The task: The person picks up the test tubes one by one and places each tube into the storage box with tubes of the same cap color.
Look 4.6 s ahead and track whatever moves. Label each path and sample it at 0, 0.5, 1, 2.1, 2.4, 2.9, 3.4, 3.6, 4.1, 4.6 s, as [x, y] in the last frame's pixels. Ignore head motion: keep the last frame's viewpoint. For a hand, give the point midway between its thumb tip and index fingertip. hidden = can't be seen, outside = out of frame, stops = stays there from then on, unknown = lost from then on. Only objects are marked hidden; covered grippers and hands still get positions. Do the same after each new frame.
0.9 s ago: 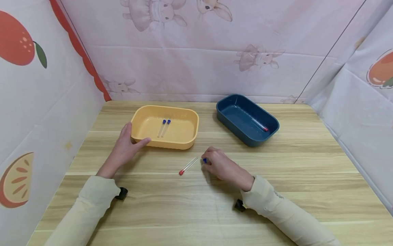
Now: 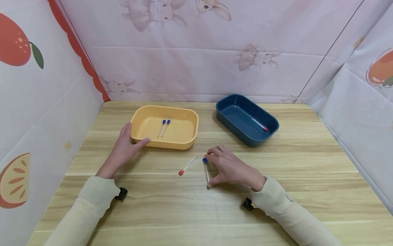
blue-capped test tube: [206, 171] [205, 171] [205, 170] [199, 146] [195, 137] [188, 126] [182, 120] [179, 119] [172, 123] [171, 126]
right hand: [203, 171] [201, 171] [202, 170] [196, 146] [192, 138] [185, 127] [179, 121] [176, 120] [170, 123] [168, 127]

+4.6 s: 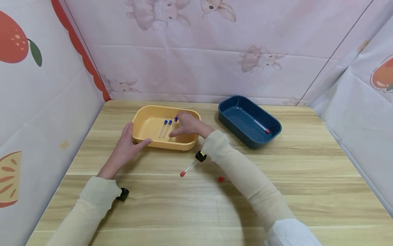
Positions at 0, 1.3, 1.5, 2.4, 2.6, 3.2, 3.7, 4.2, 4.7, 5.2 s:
right hand: [170, 128] [169, 131] [169, 131] [172, 120] [175, 114] [191, 108] [213, 108] [241, 112] [258, 117] [270, 122]

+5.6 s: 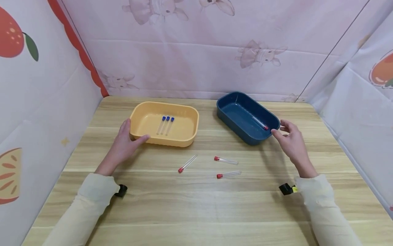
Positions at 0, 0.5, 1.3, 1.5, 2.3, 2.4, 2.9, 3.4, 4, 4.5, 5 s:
dark blue storage box: [248, 118] [248, 118] [248, 119] [248, 120] [250, 124] [249, 125] [251, 127] stops
right hand: [273, 124] [268, 128] [264, 130] [267, 129] [277, 129] [278, 128] [279, 127] [279, 126] [278, 130] [277, 133] [276, 133]

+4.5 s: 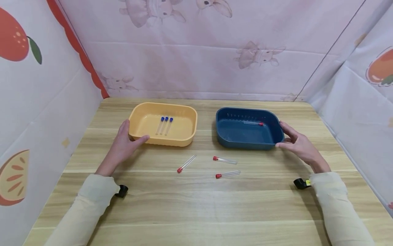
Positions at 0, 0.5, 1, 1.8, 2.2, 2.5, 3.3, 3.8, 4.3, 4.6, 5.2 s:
left hand: [135, 126] [136, 125] [154, 133] [182, 161] [185, 164] [186, 163] [188, 164] [192, 162] [191, 165] [192, 165] [194, 165]

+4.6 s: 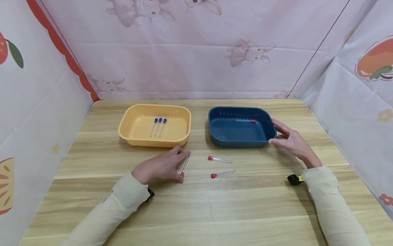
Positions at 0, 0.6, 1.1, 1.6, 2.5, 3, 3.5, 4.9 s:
red-capped test tube: [185, 165] [188, 164] [200, 151] [216, 132] [235, 122] [238, 123] [238, 126] [237, 129]
left hand: [186, 166] [188, 166] [199, 153] [215, 133] [235, 122] [237, 124] [236, 125] [235, 118]

